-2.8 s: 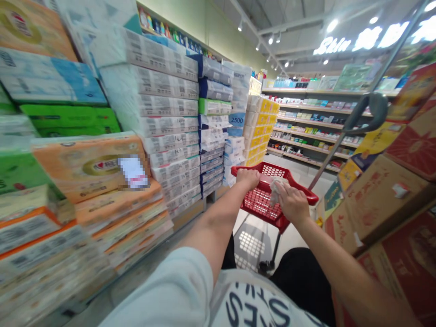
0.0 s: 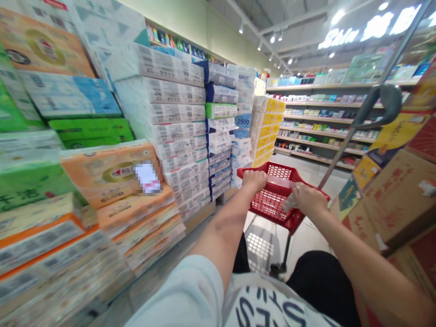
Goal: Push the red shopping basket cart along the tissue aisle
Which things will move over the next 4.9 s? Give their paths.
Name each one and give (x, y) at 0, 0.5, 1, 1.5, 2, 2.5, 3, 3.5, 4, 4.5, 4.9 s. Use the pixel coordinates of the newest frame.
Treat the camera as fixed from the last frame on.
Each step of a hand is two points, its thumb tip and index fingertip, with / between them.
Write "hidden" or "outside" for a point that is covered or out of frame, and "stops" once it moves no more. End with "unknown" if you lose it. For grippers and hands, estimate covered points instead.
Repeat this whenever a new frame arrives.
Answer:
crumpled white wipe: (291, 200) (290, 193) (285, 198) (294, 190) (292, 189) (293, 190) (290, 192) (290, 196) (293, 193) (296, 190) (297, 191)
left hand: (265, 175)/(262, 177) (261, 175)/(259, 177) (276, 173)/(277, 171) (283, 178)/(280, 180) stops
right hand: (292, 188)/(296, 187) (292, 196)/(292, 184) (290, 198)/(285, 187) (296, 193)/(294, 180) (288, 189)/(292, 190) (293, 189)/(294, 188) (291, 193)/(291, 185) (291, 197)/(290, 186) (293, 196)/(292, 186) (295, 192)/(295, 188) (296, 195)/(297, 188)

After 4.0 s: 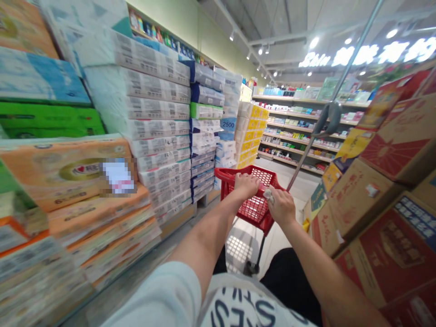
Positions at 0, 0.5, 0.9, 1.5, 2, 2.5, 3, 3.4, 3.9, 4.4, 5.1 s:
left hand: (260, 181)/(257, 183) (260, 181)/(257, 184) (260, 181)/(257, 184) (260, 180)/(257, 183) (261, 181)/(258, 183) (260, 181)/(257, 184) (260, 183)/(257, 185) (257, 183)/(257, 185) (256, 181)/(257, 184) (264, 186)/(262, 191) (259, 186)/(257, 190)
right hand: (269, 198)/(268, 188) (270, 194)/(271, 190) (271, 196)/(272, 190) (270, 201)/(268, 189) (272, 195)/(273, 192) (271, 197)/(273, 191) (270, 191)/(271, 192) (268, 194)/(270, 195) (265, 193)/(270, 195) (267, 192)/(269, 197) (262, 198)/(265, 196)

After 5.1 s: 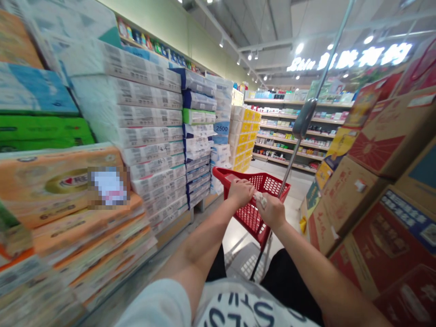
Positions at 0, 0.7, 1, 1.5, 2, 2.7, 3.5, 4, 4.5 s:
crumpled white wipe: (261, 200) (261, 201) (265, 200) (261, 203) (261, 204) (261, 206) (258, 203) (258, 207) (264, 210)
right hand: (258, 199)/(261, 197) (259, 203)/(259, 197) (262, 199)/(262, 198) (259, 204)/(259, 197) (258, 204)/(258, 199) (262, 211)/(260, 200) (257, 206)/(257, 198) (260, 212)/(257, 201) (263, 212)/(262, 200)

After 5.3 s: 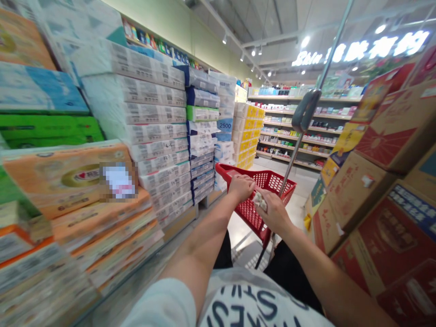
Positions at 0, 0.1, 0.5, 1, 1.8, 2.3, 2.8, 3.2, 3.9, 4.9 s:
crumpled white wipe: (260, 201) (256, 196) (256, 192) (249, 200) (257, 192) (259, 196) (257, 202) (262, 203) (270, 198) (266, 208)
right hand: (257, 204)/(256, 189) (254, 198)/(252, 187) (250, 193)/(255, 197) (252, 201)/(252, 192) (250, 192)/(252, 192) (256, 198)/(257, 194) (257, 204)/(256, 196) (260, 203)/(259, 196) (264, 199)/(262, 197) (265, 210)/(264, 196)

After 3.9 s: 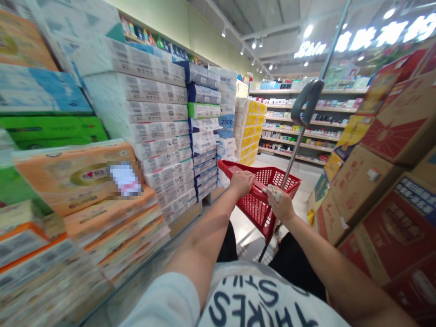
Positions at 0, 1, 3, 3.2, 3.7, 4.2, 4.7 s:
crumpled white wipe: (273, 193) (270, 204) (251, 187) (250, 194) (251, 193) (248, 187) (245, 187)
right hand: (268, 194)/(265, 193) (269, 206)/(267, 192) (249, 189)/(248, 186) (249, 194)/(248, 183) (250, 194)/(249, 184) (246, 184)/(247, 186) (246, 188)/(247, 186)

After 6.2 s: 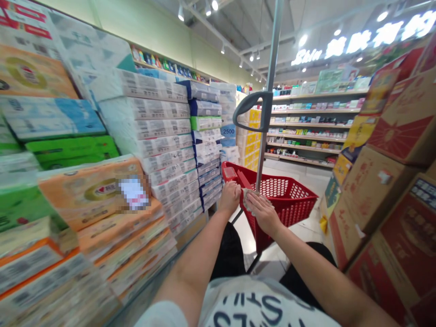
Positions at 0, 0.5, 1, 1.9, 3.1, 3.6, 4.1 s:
red shopping basket cart: (271, 203) (272, 203) (273, 206) (279, 210) (280, 213) stops
crumpled white wipe: (248, 200) (248, 198) (243, 200) (233, 198) (241, 199) (240, 201) (236, 191)
left hand: (238, 186)/(241, 193) (241, 188)/(243, 196) (237, 190)/(236, 198) (230, 191)/(233, 186) (237, 198)/(238, 196) unknown
right hand: (256, 209)/(245, 202) (255, 209)/(247, 197) (251, 210)/(242, 200) (238, 205)/(231, 191) (243, 199)/(239, 196) (241, 205)/(237, 202) (243, 204)/(234, 193)

